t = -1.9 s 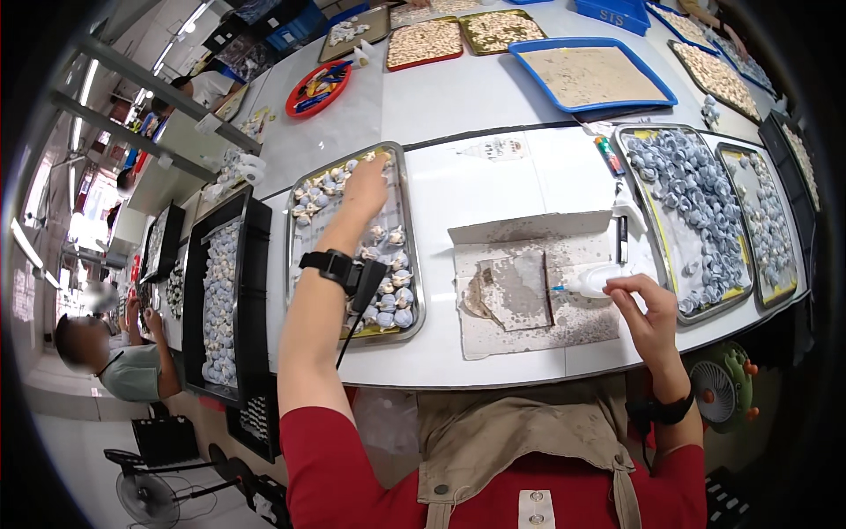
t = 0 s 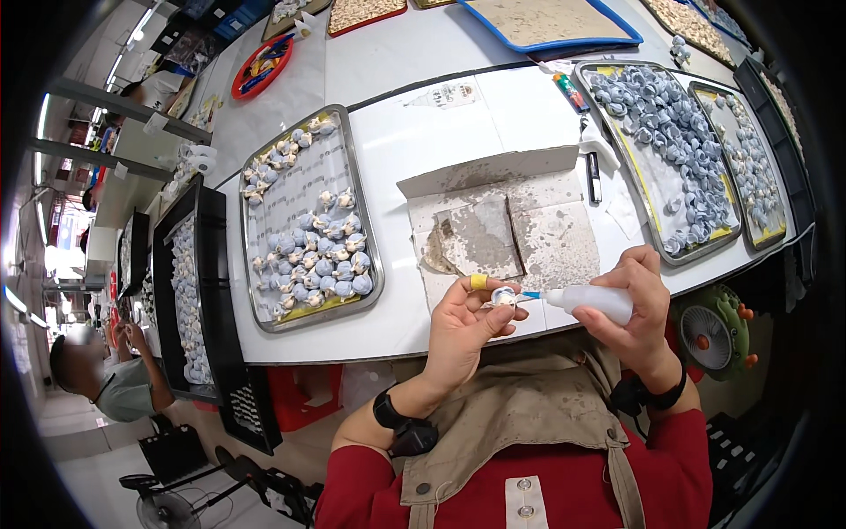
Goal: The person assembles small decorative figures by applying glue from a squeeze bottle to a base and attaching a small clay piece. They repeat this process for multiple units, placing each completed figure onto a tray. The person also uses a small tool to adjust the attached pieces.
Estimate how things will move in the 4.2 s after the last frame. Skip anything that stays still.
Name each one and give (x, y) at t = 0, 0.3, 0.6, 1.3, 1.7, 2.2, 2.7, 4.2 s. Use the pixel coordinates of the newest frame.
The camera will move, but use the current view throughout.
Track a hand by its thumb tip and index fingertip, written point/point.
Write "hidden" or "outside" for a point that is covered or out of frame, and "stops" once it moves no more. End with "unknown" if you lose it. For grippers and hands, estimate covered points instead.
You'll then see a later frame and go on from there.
white squeeze glue bottle with blue nozzle: (591, 303) (590, 298) (571, 238) (558, 226) stops
small blue and cream figurine: (504, 298) (500, 296) (502, 304) (527, 294) (526, 300) (516, 299) (530, 312) hidden
small blue clay cap piece: hidden hidden hidden (654, 202) (535, 301) (517, 299) (531, 312) hidden
left hand: (506, 307)/(497, 281) (501, 305)/(493, 280) (502, 319)/(493, 285) (527, 311)/(520, 276) (525, 314)/(523, 277) (519, 313)/(518, 273) (525, 327)/(535, 293) (306, 185)/(301, 188)
right hand: (576, 311)/(602, 290) (578, 305)/(600, 286) (566, 244)/(575, 227) (651, 210)/(654, 191) (539, 321)/(537, 295) (533, 315)/(540, 309) (543, 318)/(555, 289) (556, 294)/(545, 279)

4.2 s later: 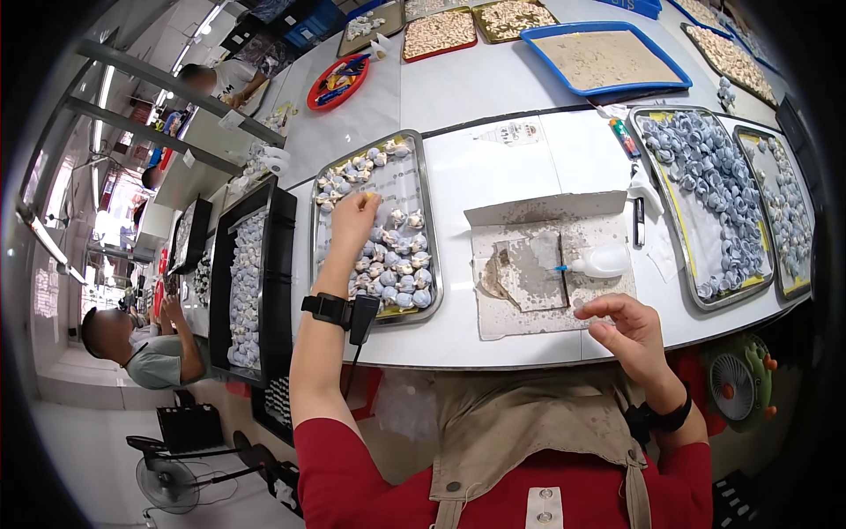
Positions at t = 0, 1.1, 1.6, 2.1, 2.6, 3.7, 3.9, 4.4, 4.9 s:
white squeeze glue bottle with blue nozzle: (601, 263) (604, 282) (633, 333) (615, 342) (621, 337) (606, 277) stops
small blue and cream figurine: hidden (533, 320) (555, 320) (547, 327) (548, 324) (561, 341) (569, 343) (573, 339) (567, 327)
small blue clay cap piece: hidden hidden hidden hidden hidden hidden (721, 253) (721, 256) (581, 328)
left hand: (380, 199)/(374, 202) (529, 327)/(538, 295) (553, 331)/(551, 302) (551, 339)/(546, 309) (547, 333)/(544, 309) (547, 329)/(562, 327) (558, 332)/(569, 328) (563, 337)/(573, 321) (565, 342)/(567, 304)
right hand: (595, 327)/(587, 312) (600, 297)/(615, 265) (619, 342)/(641, 323) (602, 346)/(625, 328) (608, 341)/(630, 326) (730, 261)/(741, 250) (715, 257)/(718, 243) (721, 254)/(718, 241) (585, 343)/(590, 328)

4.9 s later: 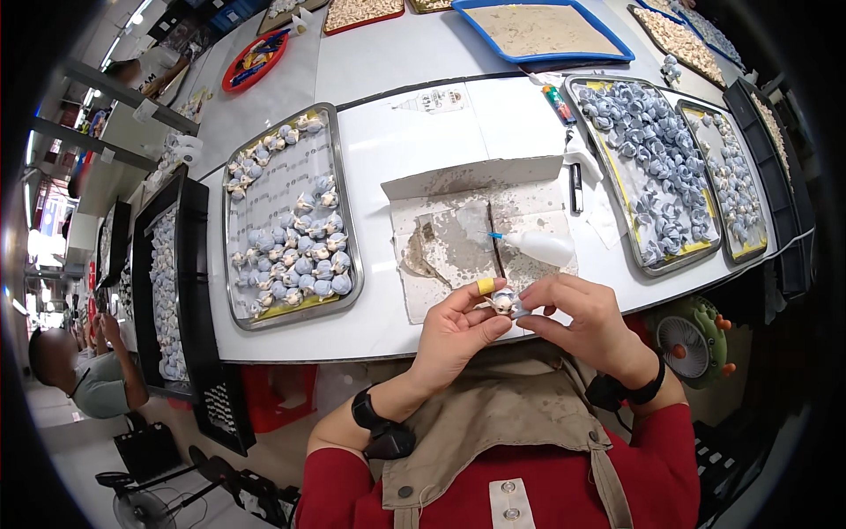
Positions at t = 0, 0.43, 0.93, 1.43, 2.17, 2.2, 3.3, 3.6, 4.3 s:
white squeeze glue bottle with blue nozzle: (542, 247) (542, 247) (542, 247) (542, 247) (542, 247) (542, 247) (536, 250) (570, 287) (563, 313)
small blue and cream figurine: (504, 303) (504, 302) (506, 317) (520, 333) (288, 178) (283, 178) hidden hidden hidden
small blue clay cap piece: (521, 303) (507, 303) (509, 315) (519, 336) (290, 176) (284, 177) hidden hidden hidden
small blue and cream figurine: hidden hidden hidden hidden hidden hidden (474, 288) (480, 294) (480, 304)
left hand: (504, 319)/(501, 278) (497, 311)/(499, 278) (505, 326)/(510, 293) (515, 354)/(521, 317) (312, 181)/(302, 170) (300, 177)/(290, 169) (464, 290)/(476, 272) (483, 308)/(476, 276) (486, 318)/(477, 286)
right hand: (527, 318)/(531, 302) (521, 314)/(525, 294) (522, 328)/(527, 318) (523, 351)/(510, 301) (527, 318)/(516, 280) (527, 316)/(517, 282) (535, 264)/(549, 231) (561, 300)/(575, 274) (548, 321)/(574, 301)

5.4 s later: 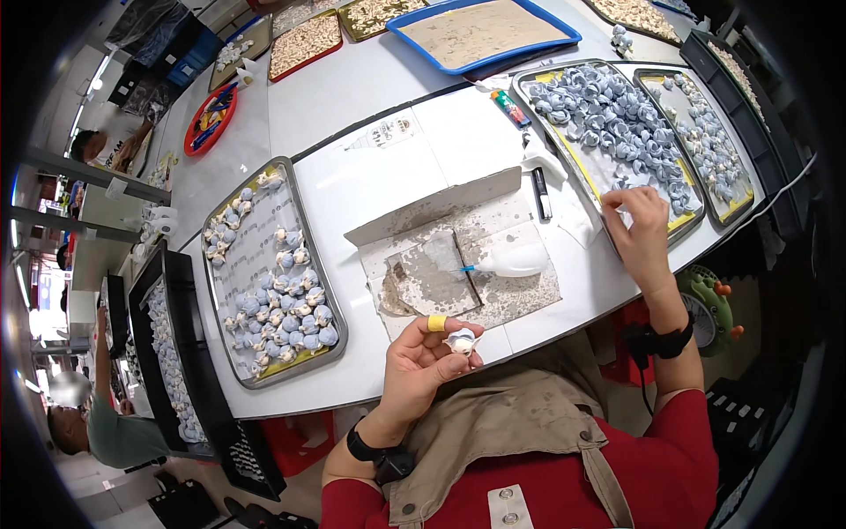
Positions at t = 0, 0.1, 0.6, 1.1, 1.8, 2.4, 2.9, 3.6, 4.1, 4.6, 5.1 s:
small blue and cream figurine: (461, 341) (470, 337) (493, 318) (482, 328) (493, 343) (513, 363) (519, 368) (370, 282) (465, 315) (478, 318) (483, 315)
small blue clay cap piece: hidden (617, 198) (542, 303) (485, 327) (495, 344) (514, 365) (519, 370) (372, 280) (468, 312) (484, 315) (489, 314)
left hand: (461, 358)/(457, 325) (470, 351)/(466, 316) (492, 333)/(489, 296) (483, 340)/(478, 300) (492, 360)/(493, 323) (510, 381)/(515, 345) (518, 380)/(524, 351) (377, 298)/(315, 234) (472, 358)/(407, 266) (451, 324)/(437, 281) (468, 324)/(461, 285)
right hand: (608, 210)/(608, 196) (617, 201)/(615, 188) (541, 317)/(549, 292) (503, 338)/(507, 325) (511, 353)/(518, 333) (516, 385)/(501, 334) (519, 384)/(511, 341) (479, 314)/(471, 288) (475, 327)/(465, 293) (488, 332)/(476, 304) (497, 323)/(483, 299)

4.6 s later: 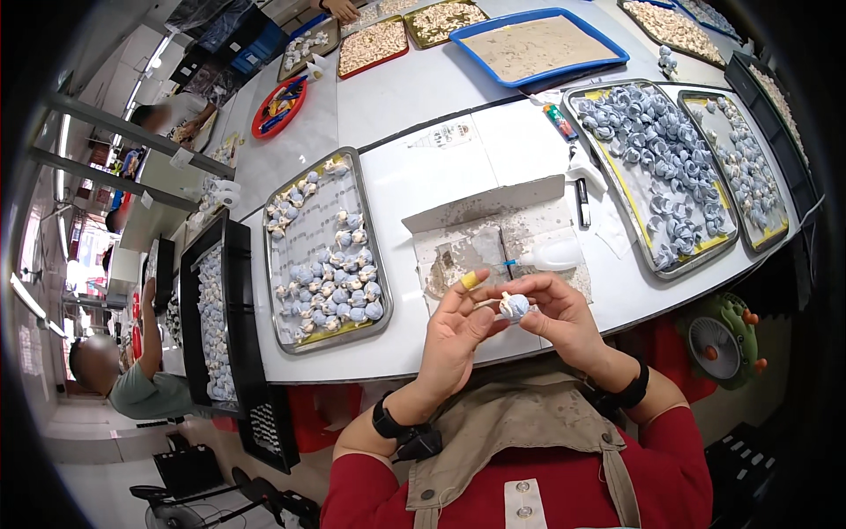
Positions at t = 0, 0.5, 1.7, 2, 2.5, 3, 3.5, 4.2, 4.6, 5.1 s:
black and silver craft knife: (583, 202) (583, 202) (570, 317) (559, 323) stops
left hand: (488, 310)/(480, 271) (503, 311)/(501, 277) (506, 319)/(505, 289) (509, 319)/(511, 289) (510, 320)/(514, 291) (507, 318)/(512, 290) (507, 319)/(514, 290) (507, 319)/(513, 289) (506, 320)/(512, 290) (502, 310)/(521, 292)
right hand: (520, 320)/(513, 293) (530, 315)/(519, 291) (567, 326)/(554, 290) (555, 333)/(543, 292) (551, 338)/(533, 298) (550, 335)/(533, 299) (550, 336)/(530, 301) (548, 337)/(529, 301) (550, 337)/(530, 301) (558, 332)/(534, 302)

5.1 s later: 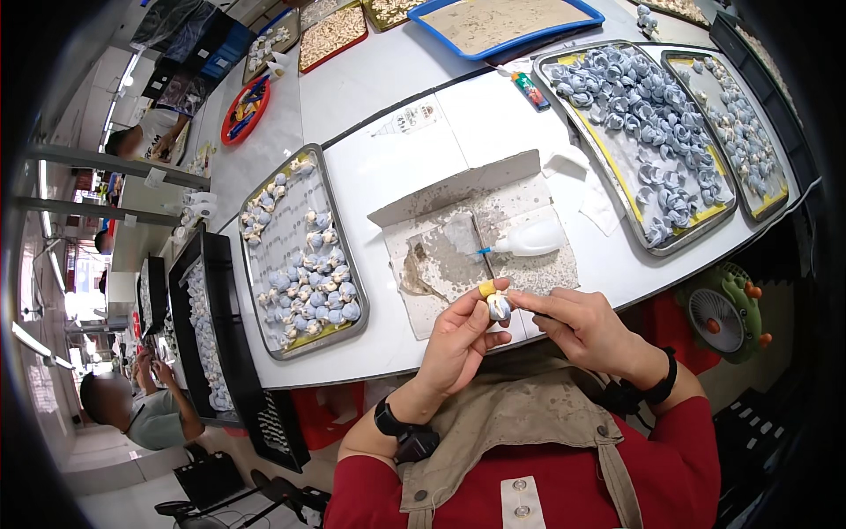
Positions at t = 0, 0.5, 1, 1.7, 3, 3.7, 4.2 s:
black and silver craft knife: (547, 317) (535, 323) (534, 324) (533, 324) (569, 185) stops
left hand: (481, 304)/(501, 280) (477, 304)/(504, 286) (477, 301)/(505, 287) (474, 301)/(501, 288) (288, 214)/(293, 219) (412, 375)/(434, 266) (305, 172)/(303, 155)
right hand: (543, 322)/(514, 293) (542, 329)/(511, 298) (540, 330)/(510, 300) (542, 328)/(510, 304) (593, 201)/(587, 159) (466, 317)/(472, 307) (554, 250)/(559, 261)

